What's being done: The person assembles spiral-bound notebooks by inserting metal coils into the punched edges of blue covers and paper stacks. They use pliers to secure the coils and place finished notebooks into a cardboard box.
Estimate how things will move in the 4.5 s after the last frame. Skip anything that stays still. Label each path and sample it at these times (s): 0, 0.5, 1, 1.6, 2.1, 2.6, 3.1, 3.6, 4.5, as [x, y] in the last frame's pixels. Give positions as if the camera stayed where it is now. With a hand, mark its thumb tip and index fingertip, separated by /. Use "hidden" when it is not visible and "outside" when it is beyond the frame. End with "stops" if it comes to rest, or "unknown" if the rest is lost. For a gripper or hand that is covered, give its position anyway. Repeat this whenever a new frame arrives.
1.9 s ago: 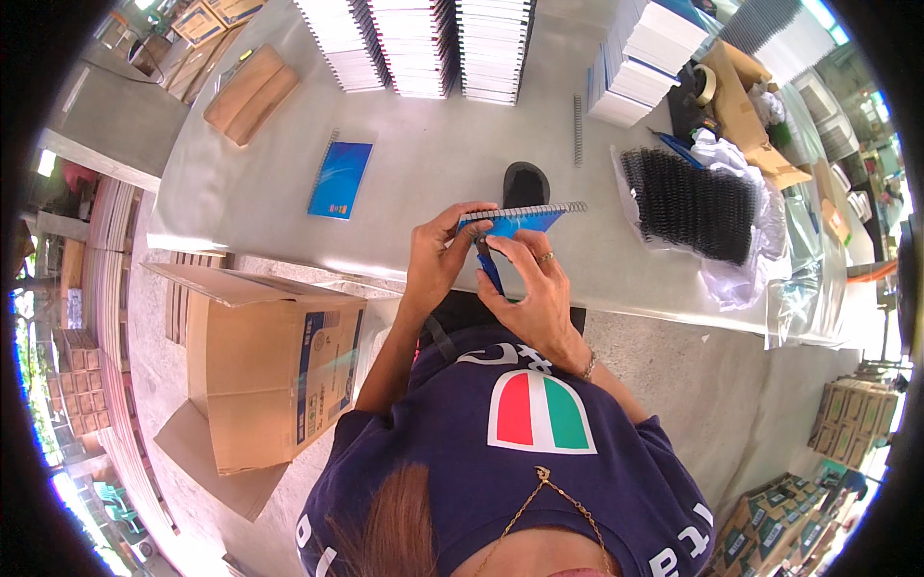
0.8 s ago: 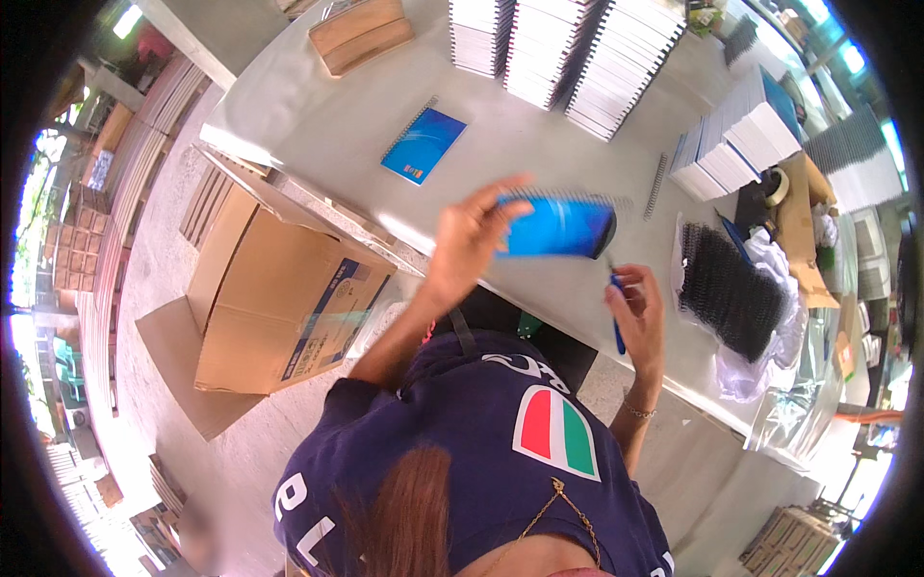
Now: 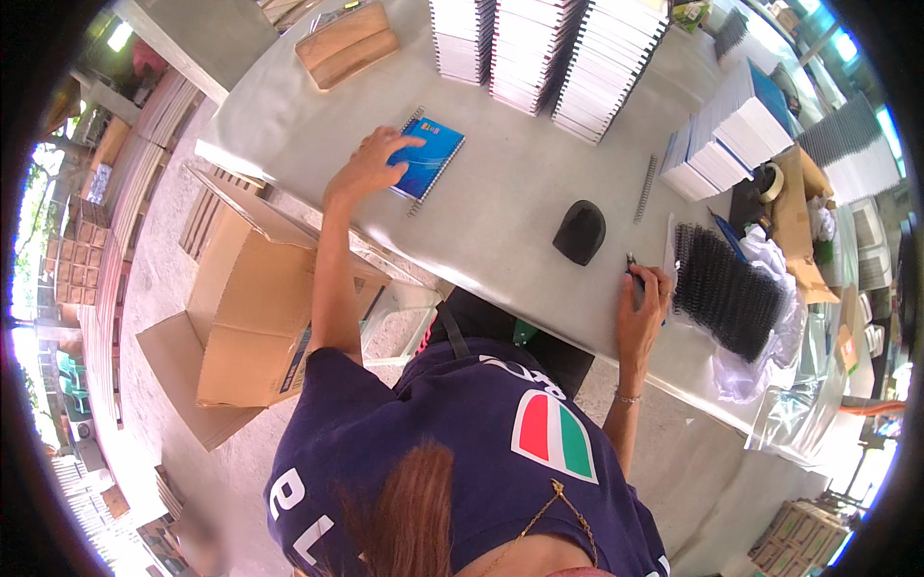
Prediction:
blue notebook: hidden hidden hidden hidden hidden hidden hidden [771, 97] [726, 143]
large cardboard box with flaps: [253, 314] [253, 314] [253, 314] [253, 314] [253, 314] [244, 318] [272, 303] [285, 296] [403, 296]
left hand: [399, 168]/[417, 141] [385, 188]/[395, 154] [386, 181]/[390, 149] [444, 166]/[416, 131] [306, 222]/[273, 196] [250, 259]/[215, 234] [284, 282]/[271, 290] [290, 244]/[274, 239] [577, 235]/[606, 186]
right hand: [629, 281]/[637, 271] [631, 281]/[635, 274] [631, 280]/[634, 274] [632, 280]/[635, 274] [635, 282]/[640, 275] [635, 277]/[638, 271] [634, 284]/[636, 277] [774, 203]/[775, 198] [740, 190]/[759, 165]

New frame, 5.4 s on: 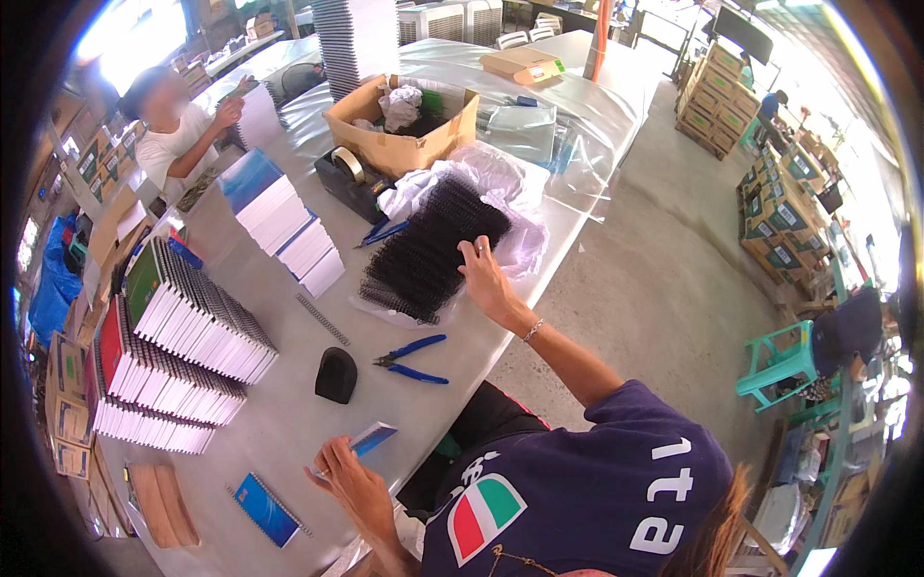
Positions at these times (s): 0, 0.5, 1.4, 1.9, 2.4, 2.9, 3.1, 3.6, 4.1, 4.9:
blue notebook: [364, 444] [364, 448] [366, 447] [363, 449] [361, 452] [360, 452] [361, 451] [363, 451] [354, 456] [335, 453]
black spiral coil: hidden hidden [468, 253] [404, 314] [384, 418] [387, 418] [388, 417] [388, 422] [416, 391] [404, 419]
left hand: [358, 453]/[347, 442] [396, 426]/[358, 446] [387, 427]/[363, 439] [385, 430]/[365, 434] [384, 434]/[368, 433] [382, 434]/[366, 434] [381, 433]/[364, 433] [377, 433]/[362, 423] [360, 438]/[311, 435] [346, 453]/[309, 455]
right hand: [458, 270]/[463, 249] [453, 265]/[458, 249] [457, 251]/[464, 244] [421, 326]/[409, 319] [387, 424]/[378, 418] [392, 423]/[380, 419] [392, 425]/[382, 420] [389, 429]/[384, 418] [377, 431]/[373, 428] [349, 406]/[328, 369]

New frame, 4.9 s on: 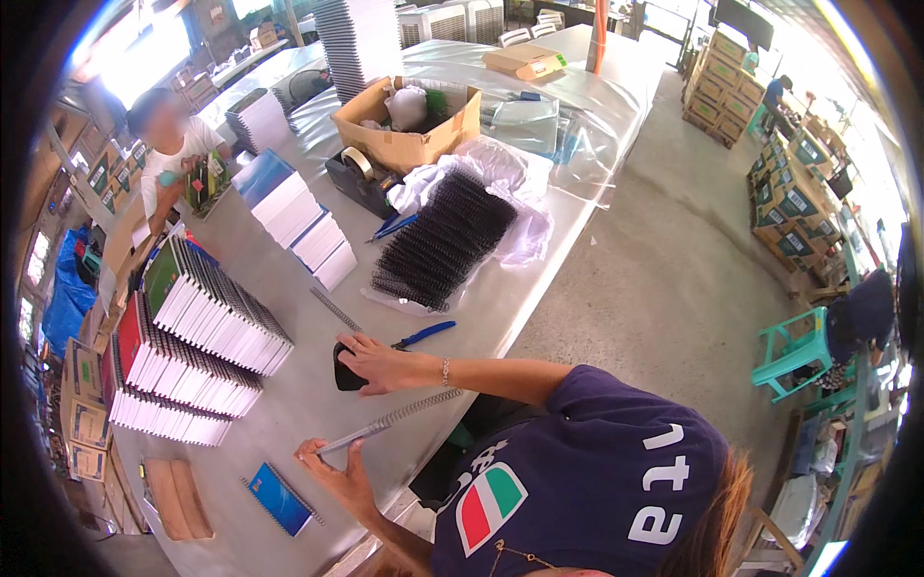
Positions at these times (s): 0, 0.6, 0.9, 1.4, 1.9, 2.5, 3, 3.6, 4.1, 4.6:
blue notebook: [348, 441] [348, 446] [350, 449] [348, 451] [343, 454] [353, 444] [377, 421] [349, 425] [355, 425] [361, 421]
black rounded pad: [348, 366] [382, 403] [389, 416] [384, 430] [381, 438] [375, 432] [349, 405] [348, 384] [334, 410] [331, 410]
black spiral coil: [416, 407] [419, 419] [425, 423] [408, 440] [411, 435] [410, 427] [356, 408] [351, 411] [360, 415] [366, 409]
left hand: [359, 442]/[322, 443] [372, 443]/[329, 439] [372, 447]/[331, 439] [372, 445]/[334, 440] [368, 445]/[336, 437] [375, 438]/[325, 419] [358, 430]/[330, 417] [339, 441]/[323, 441] [337, 436]/[318, 423] [336, 432]/[313, 413]
right hand: [363, 397]/[342, 361] [400, 422]/[367, 414] [413, 426]/[369, 423] [404, 455]/[361, 427] [407, 468]/[362, 443] [410, 469]/[361, 440] [361, 378]/[335, 404] [354, 396]/[337, 382] [343, 401]/[320, 408] [336, 419]/[321, 408]

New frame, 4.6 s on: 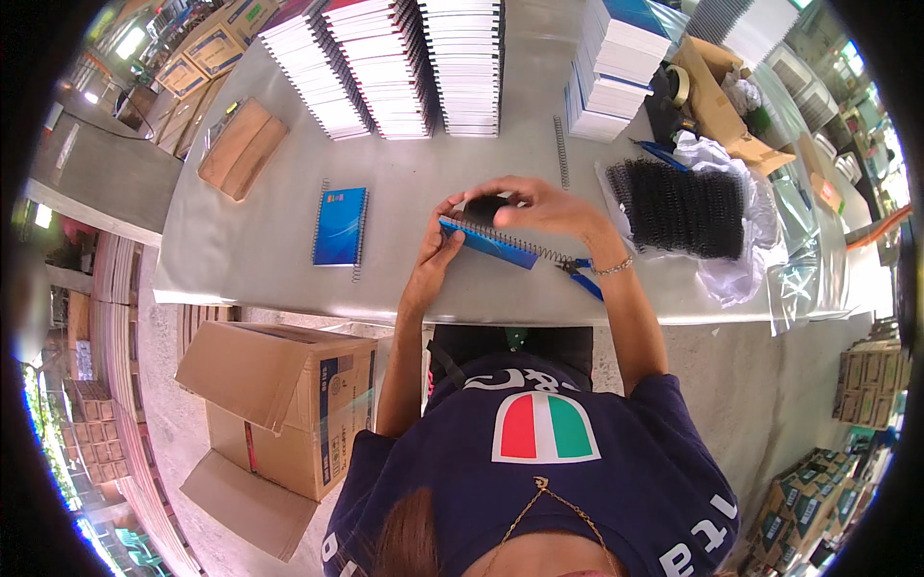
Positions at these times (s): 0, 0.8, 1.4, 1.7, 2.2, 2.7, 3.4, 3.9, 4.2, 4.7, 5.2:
blue notebook: [489, 244] [499, 241] [503, 240] [502, 243] [372, 211] [336, 227] stops
blue notebook: [635, 16] [635, 16] [635, 16] [635, 16] [635, 16] [635, 16] [635, 16] [635, 16] [653, 12] [619, 4] outside
blue-handled pliers: [580, 274] [587, 278] [473, 282] [492, 327] [581, 249] [587, 233] stops
black rounded pad: [488, 211] [512, 206] [512, 206] [512, 206] [512, 206] [536, 191] [543, 192] stops
black spiral coil: [510, 241] [511, 227] [508, 227] [506, 226] [347, 190] [309, 214] [318, 214] stops
left hand: [461, 229]/[457, 195] [470, 240]/[466, 225] [460, 254]/[468, 234] [463, 261]/[469, 236] [342, 230]/[330, 220] [307, 241]/[301, 244] [314, 244]/[307, 248] [301, 245]/[279, 243] [310, 222]/[293, 212] [413, 163]/[406, 147] [415, 180]/[411, 165]
right hand: [487, 222]/[474, 200] [577, 289]/[589, 261] [470, 285]/[479, 267] [477, 282]/[481, 270] [555, 235]/[565, 220] [509, 208]/[530, 168] [563, 174]/[591, 147] [687, 28]/[679, 37] [658, 25]/[657, 39] [630, 21]/[642, 26] [661, 19]/[671, 11]

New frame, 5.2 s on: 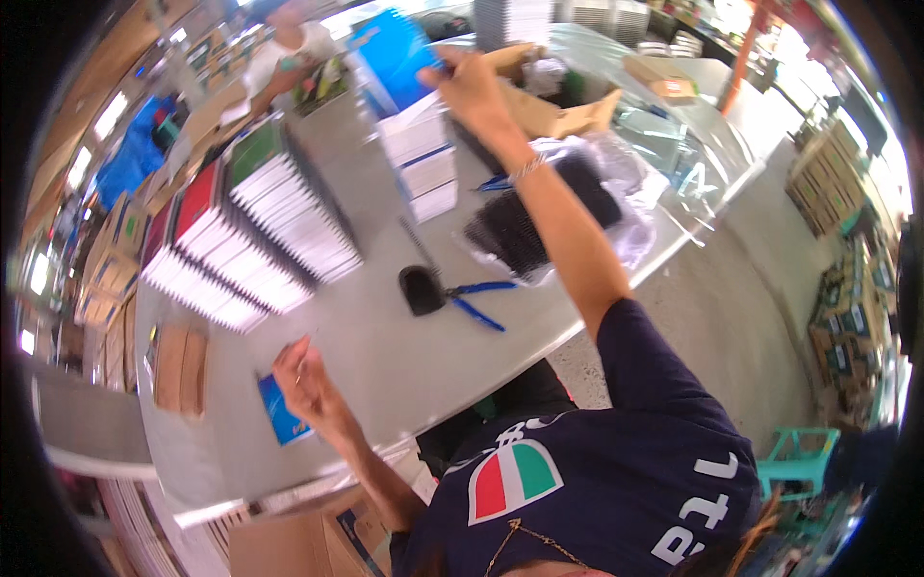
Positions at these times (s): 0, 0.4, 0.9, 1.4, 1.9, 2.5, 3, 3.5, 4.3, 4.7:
blue notebook: [393, 61] [411, 352] [417, 354] [414, 350] [411, 352] [412, 354] [420, 354] [410, 360] stops
black spiral coil: hidden hidden hidden hidden hidden [569, 217] [590, 225] [507, 319] [477, 323] [470, 315]
left hand: [309, 351]/[301, 340] [388, 362]/[384, 337] [435, 350]/[411, 334] [442, 336]/[409, 343] [435, 338]/[407, 345] [438, 343]/[416, 350] [450, 342]/[427, 346] [452, 341]/[430, 343] [447, 342]/[429, 339] [435, 341]/[425, 332]
right hand: [420, 80]/[426, 63] [426, 340]/[410, 331] [487, 284]/[470, 251] [558, 227]/[564, 212] [566, 217]/[571, 212] [561, 214]/[565, 208] [584, 207]/[578, 197] [479, 287]/[474, 281] [461, 333]/[457, 322] [452, 329]/[451, 318]

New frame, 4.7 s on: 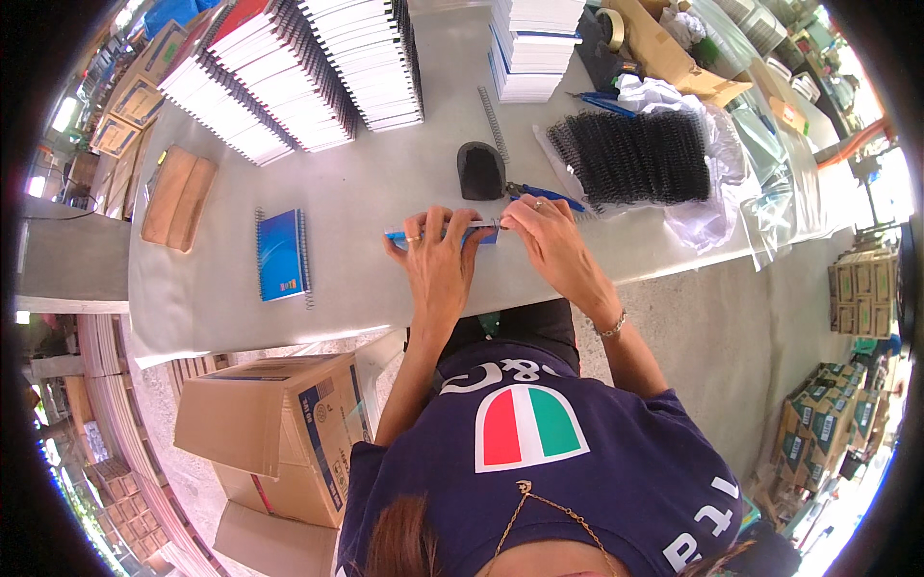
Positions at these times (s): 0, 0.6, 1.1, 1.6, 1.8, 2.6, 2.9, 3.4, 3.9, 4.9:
blue notebook: [443, 237] [442, 230] [416, 234] [412, 235] [420, 247] [408, 248] [416, 256] [413, 257] [418, 254] [454, 234]
black rounded pad: [481, 170] [481, 170] [475, 185] [470, 231] [479, 257] [477, 251] [476, 249] [464, 263] [439, 236] [448, 195]
black spiral coil: [531, 221] [512, 217] [505, 255] [506, 264] [506, 274] [482, 284] [480, 282] [488, 291] [467, 275] [462, 218]
left hand: [480, 232]/[473, 218] [458, 232]/[423, 215] [443, 245]/[387, 211] [442, 246]/[387, 213] [446, 260]/[392, 221] [451, 270]/[390, 212] [453, 276]/[399, 219] [453, 278]/[402, 221] [455, 279]/[403, 217] [427, 240]/[411, 226]
right hand: [506, 227]/[509, 214] [499, 209]/[492, 184] [488, 218]/[467, 182] [481, 263]/[469, 236] [498, 263]/[471, 251] [511, 294]/[502, 274] [500, 271]/[498, 255] [495, 278]/[494, 263] [474, 267]/[474, 252] [532, 226]/[548, 186]

